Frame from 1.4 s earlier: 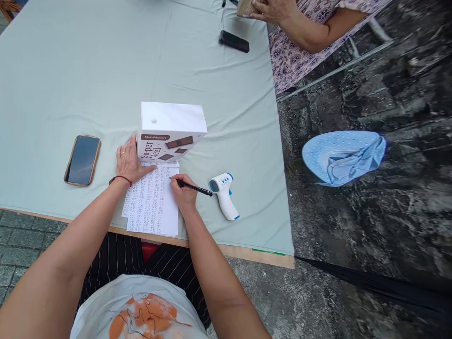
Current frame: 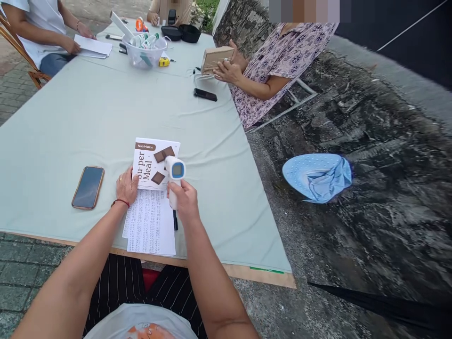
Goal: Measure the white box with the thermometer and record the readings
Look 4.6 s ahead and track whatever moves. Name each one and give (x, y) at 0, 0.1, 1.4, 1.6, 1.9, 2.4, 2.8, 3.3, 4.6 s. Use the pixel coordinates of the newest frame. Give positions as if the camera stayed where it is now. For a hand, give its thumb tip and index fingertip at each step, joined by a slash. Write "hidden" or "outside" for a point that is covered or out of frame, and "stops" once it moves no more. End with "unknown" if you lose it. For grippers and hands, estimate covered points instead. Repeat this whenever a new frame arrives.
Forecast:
white and blue infrared thermometer: (174, 180) (168, 172) (190, 196) (208, 208) (214, 208) (211, 209) stops
black pen: (175, 217) (175, 217) (175, 217) (175, 217) (175, 217) (175, 217) (183, 213) (199, 212) (184, 207)
left hand: (136, 174)/(135, 167) (137, 175)/(135, 167) (139, 175)/(135, 166) (140, 174)/(135, 166) (142, 176)/(133, 164) (143, 177)/(134, 164) (142, 175)/(133, 161) (143, 175)/(134, 161) (146, 179)/(138, 165)
right hand: (171, 183)/(171, 188) (164, 174)/(165, 181) (182, 198)/(179, 199) (197, 213)/(193, 212) (203, 211)/(205, 206) (193, 206)/(197, 202) (178, 200)/(171, 193) (179, 198)/(170, 193) (168, 203)/(163, 203)

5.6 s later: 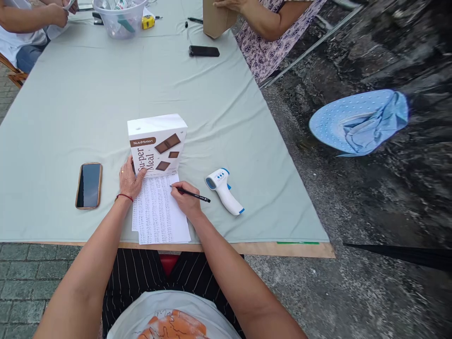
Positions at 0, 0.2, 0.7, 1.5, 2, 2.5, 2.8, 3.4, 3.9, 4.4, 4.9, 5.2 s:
white and blue infrared thermometer: (224, 191) (224, 191) (224, 191) (224, 191) (216, 188) (166, 162) (166, 162) (165, 163) (190, 184) (215, 187) (220, 188) (223, 195)
black pen: (190, 194) (190, 194) (192, 194) (179, 200) stops
right hand: (175, 189)/(171, 189) (175, 189)/(172, 190) (176, 189)/(173, 189) (191, 188)/(177, 179) (208, 190)/(214, 190) (164, 163)/(163, 162) (163, 161)/(165, 156) (160, 162)/(169, 154) (185, 181)/(188, 175) (207, 190)/(218, 180) (204, 187)/(204, 180) (187, 186)/(179, 185)

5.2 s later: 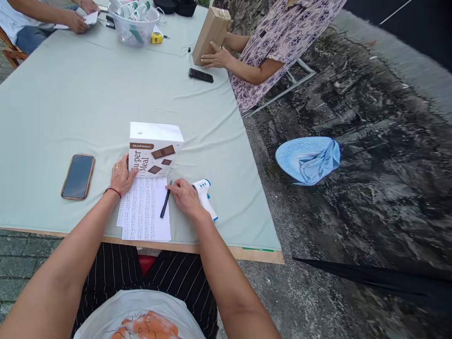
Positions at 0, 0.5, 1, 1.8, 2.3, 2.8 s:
black pen: (166, 200) (189, 194) (177, 194) stops
left hand: (137, 168)/(131, 153) (143, 180)/(133, 155) stops
right hand: (173, 190)/(166, 188) (171, 192)/(171, 191) (162, 191)/(161, 191) stops

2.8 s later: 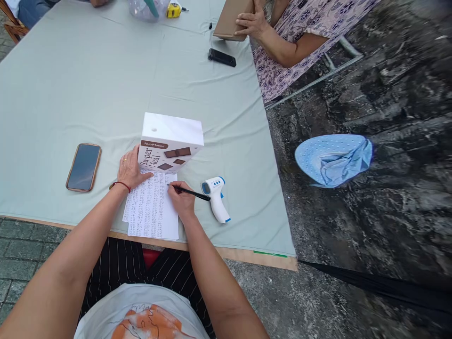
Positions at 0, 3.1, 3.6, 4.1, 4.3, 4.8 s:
white Super Meal box: (169, 144) (166, 140) (166, 140) (160, 139) (158, 139) (162, 142)
white and blue infrared thermometer: (216, 199) (206, 172) (177, 165) (178, 165) (176, 162) (175, 155)
black pen: (189, 192) (180, 211) stops
right hand: (171, 187)/(169, 186) (192, 187)/(193, 177) (168, 175)/(167, 172) (168, 177)/(169, 178) (166, 170)/(168, 175) (166, 155)/(167, 162)

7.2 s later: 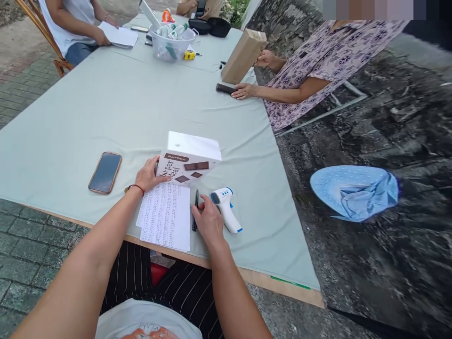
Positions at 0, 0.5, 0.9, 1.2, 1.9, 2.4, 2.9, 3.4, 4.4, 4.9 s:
black pen: (196, 210) (215, 207) (209, 206) (206, 204) (205, 204) (203, 203) (204, 203) (205, 203) (205, 203) (195, 209)
right hand: (194, 204)/(198, 196) (202, 199)/(197, 194) (191, 198)/(192, 197) (189, 199)/(189, 200) unknown

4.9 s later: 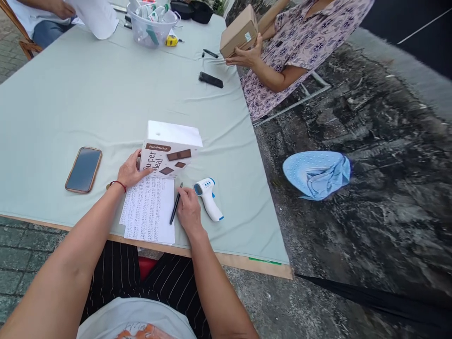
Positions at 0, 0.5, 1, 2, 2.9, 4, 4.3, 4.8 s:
white Super Meal box: (169, 150) (163, 147) (160, 148) (162, 148) (159, 146) (161, 147) stops
white and blue infrared thermometer: (208, 198) (206, 191) (180, 161) (186, 167) (205, 190) (208, 196) stops
black pen: (176, 204) (179, 205) (179, 205) (179, 205) (179, 205) (206, 199) (201, 194) (189, 193)
left hand: (152, 169)/(146, 152) (145, 158)/(144, 154) (143, 157)/(143, 154) (144, 158)/(143, 153) (148, 164)/(141, 150) (149, 167)/(142, 150) stops
right hand: (183, 197)/(173, 189) (199, 195)/(203, 194) (173, 164)/(169, 170) (176, 169)/(170, 176) (198, 195)/(206, 191) (177, 188)/(172, 185) (169, 191)/(168, 190) (165, 190)/(163, 190)

